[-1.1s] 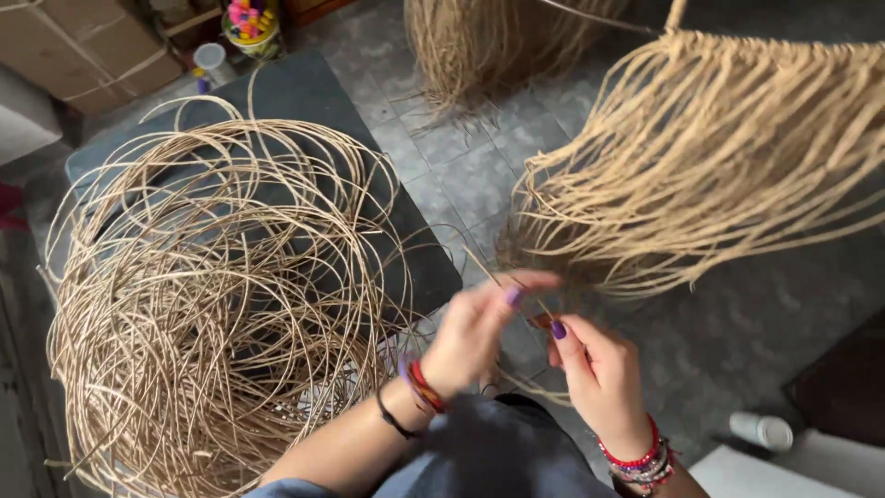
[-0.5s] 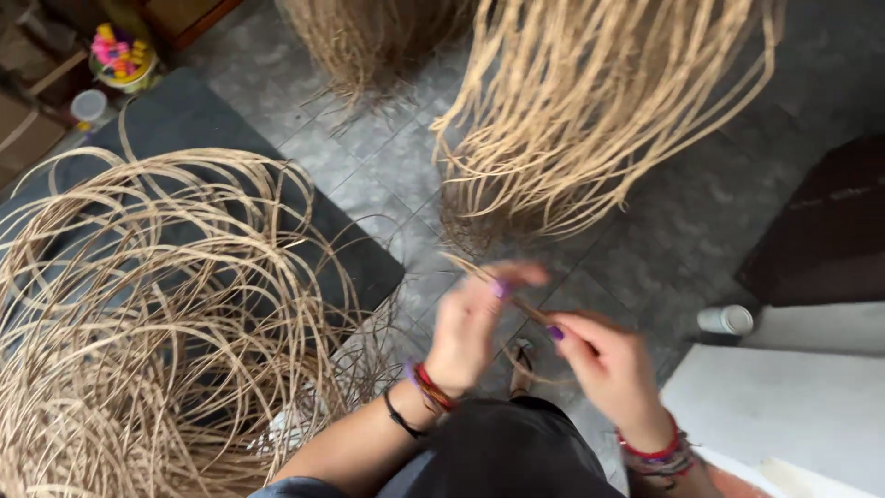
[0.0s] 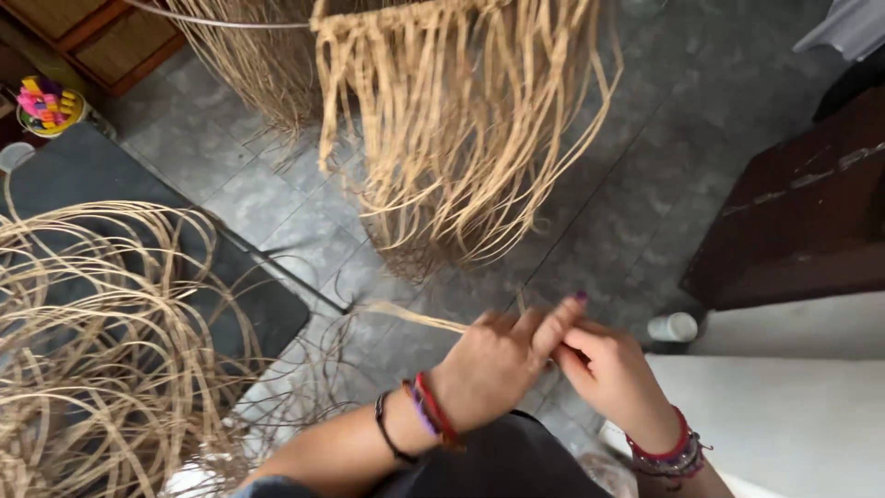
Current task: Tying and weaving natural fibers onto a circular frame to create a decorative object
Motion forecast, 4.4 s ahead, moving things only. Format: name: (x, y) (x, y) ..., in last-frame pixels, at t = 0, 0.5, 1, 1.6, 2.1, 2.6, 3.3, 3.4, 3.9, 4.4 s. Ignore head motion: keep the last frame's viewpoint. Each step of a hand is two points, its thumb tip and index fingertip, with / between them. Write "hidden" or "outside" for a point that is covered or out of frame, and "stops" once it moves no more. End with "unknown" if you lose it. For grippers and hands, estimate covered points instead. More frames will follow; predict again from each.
folded tan fiber strand: (456, 328) (642, 274) (643, 193) (634, 122) (634, 91) (643, 87) (669, 30) outside outside (604, 4)
left hand: (549, 346)/(576, 300) (608, 312)/(596, 240) (591, 228)/(573, 176) (634, 137)/(624, 132) (667, 84)/(650, 98) (598, 96)/(608, 93) (674, 70)/(644, 74) (725, 8)/outside outside (616, 16)/(605, 11)
right hand: (558, 347)/(568, 360) (675, 276)/(656, 273) (681, 195)/(668, 196) (638, 118)/(643, 122) (651, 86)/(666, 81) (679, 65)/(678, 86) outside/(698, 5) outside outside outside

